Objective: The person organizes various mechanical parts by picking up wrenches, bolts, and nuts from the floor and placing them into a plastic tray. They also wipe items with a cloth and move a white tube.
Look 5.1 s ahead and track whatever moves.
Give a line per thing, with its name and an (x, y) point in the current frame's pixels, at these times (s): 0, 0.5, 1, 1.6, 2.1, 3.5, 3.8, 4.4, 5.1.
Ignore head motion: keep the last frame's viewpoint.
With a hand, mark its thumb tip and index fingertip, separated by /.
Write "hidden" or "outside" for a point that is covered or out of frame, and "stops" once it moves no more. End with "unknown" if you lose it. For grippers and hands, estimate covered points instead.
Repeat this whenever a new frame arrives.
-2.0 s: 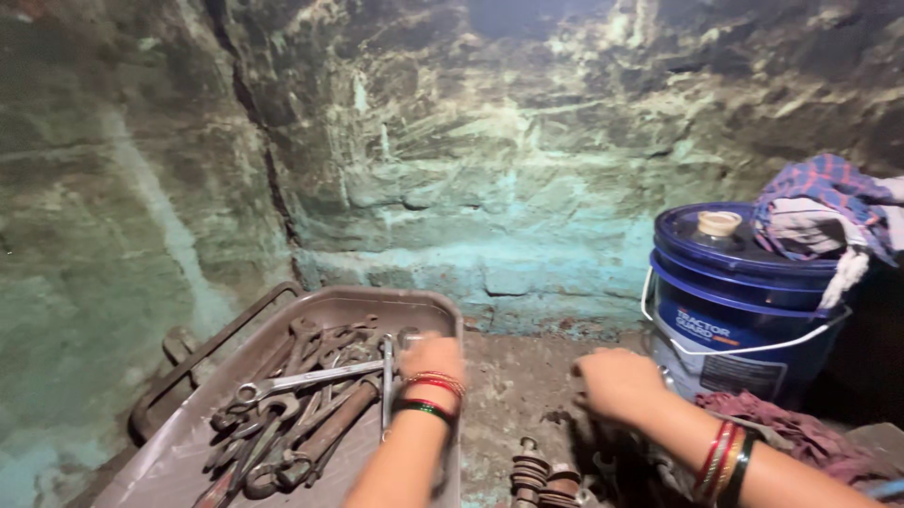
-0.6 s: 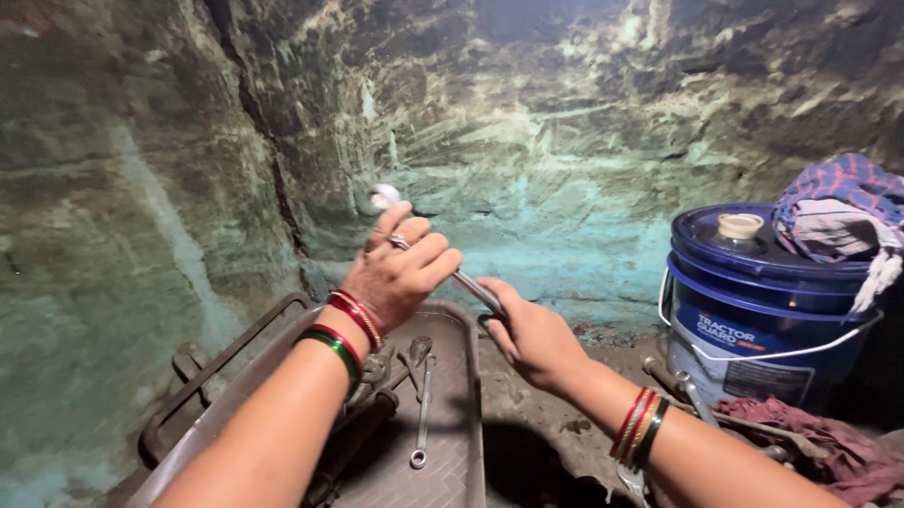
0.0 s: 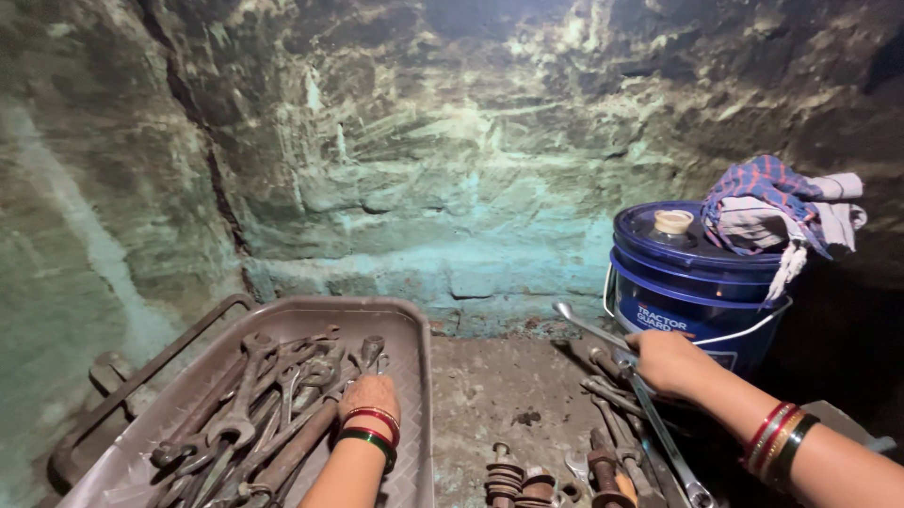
long chrome ring spanner: (631, 349) (649, 391) (637, 385) (646, 390) (622, 387) stops
small chrome ring spanner: (381, 371) (379, 368) (478, 318) (595, 363) hidden hidden hidden hidden hidden
rusty tubular socket wrench: (301, 446) (301, 446) (301, 446) (301, 446) (301, 446) (325, 411) (377, 389) (592, 386) (710, 388)
left hand: (378, 392)/(378, 396) (372, 386)/(373, 387) (477, 314)/(481, 314) (589, 364)/(581, 367) (429, 353)/(424, 353) (334, 379)/(306, 384) (365, 323)/(352, 349) (360, 385)/(353, 385) (342, 393)/(341, 397)
right hand: (638, 363)/(622, 347) (677, 405)/(647, 396) (643, 401)/(645, 397) (646, 382)/(636, 373) (685, 393)/(682, 397) (511, 440)/(506, 421) (407, 392)/(401, 379) (568, 400)/(556, 377) (707, 396)/(690, 366)

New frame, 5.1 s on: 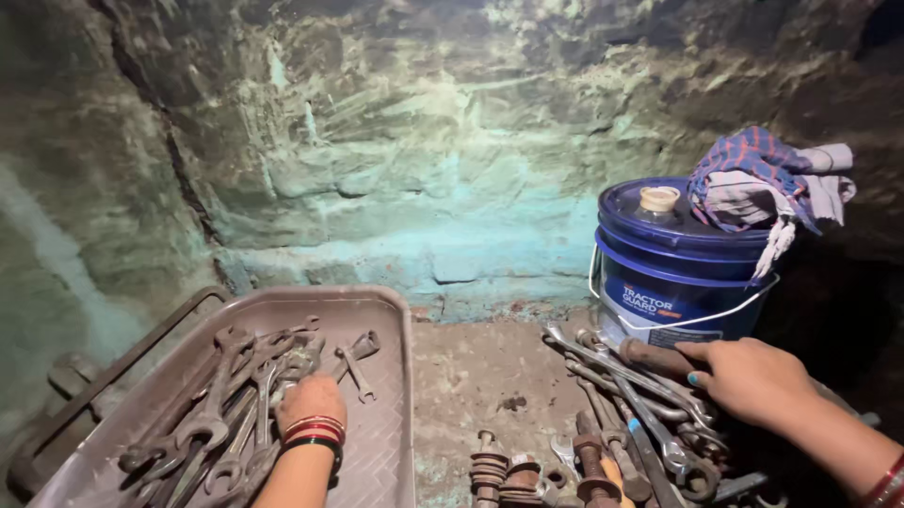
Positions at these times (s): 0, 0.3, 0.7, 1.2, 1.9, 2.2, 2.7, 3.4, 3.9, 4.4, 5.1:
rusty tubular socket wrench: (699, 371) (704, 391) (692, 416) (693, 420) (678, 419) (642, 421) (581, 423) stops
long dark ring spanner: (290, 402) (300, 384) (318, 313) (503, 384) (551, 395) (539, 409) stops
bunch of open-ended spanners: hidden hidden hidden (264, 421) (264, 421) (264, 421) (264, 421) (264, 421) (279, 414) (317, 358) (295, 427)
left hand: (322, 387)/(322, 391) (308, 376)/(307, 379) (320, 317)/(316, 317) (502, 329)/(501, 336) (582, 394)/(548, 380) (477, 346)/(466, 335) (251, 420)/(192, 409) (231, 434)/(195, 409) (240, 433)/(193, 407) (220, 428)/(192, 411) (221, 432)/(185, 410)
right hand: (696, 379)/(678, 349) (726, 413)/(693, 366) (697, 434)/(675, 388) (688, 432)/(666, 390) (672, 434)/(671, 390) (620, 429)/(616, 378) (535, 440)/(528, 388) (295, 430)/(316, 392) (278, 443)/(297, 431) (305, 373)/(303, 373) (276, 422)/(292, 413)

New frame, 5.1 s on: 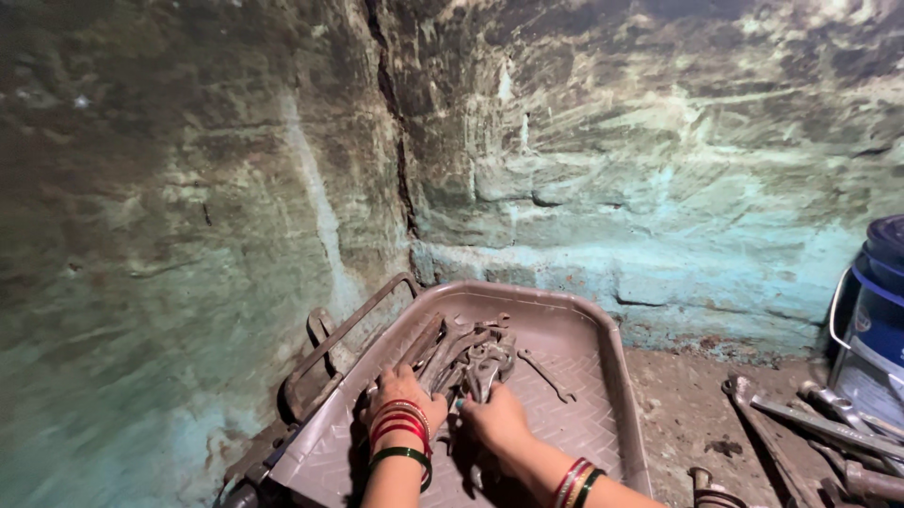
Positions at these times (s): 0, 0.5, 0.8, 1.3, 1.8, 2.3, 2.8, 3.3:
bunch of open-ended spanners: (482, 412) (475, 413) (473, 414) (481, 425) (482, 423) (706, 400) (835, 472) hidden
right hand: (467, 402)/(478, 398) (452, 406)/(463, 407) (458, 407)/(458, 412) (468, 414)/(470, 422) (475, 397)/(469, 408) (684, 373)/(694, 380) (818, 470)/(838, 457) (770, 468)/(775, 430)

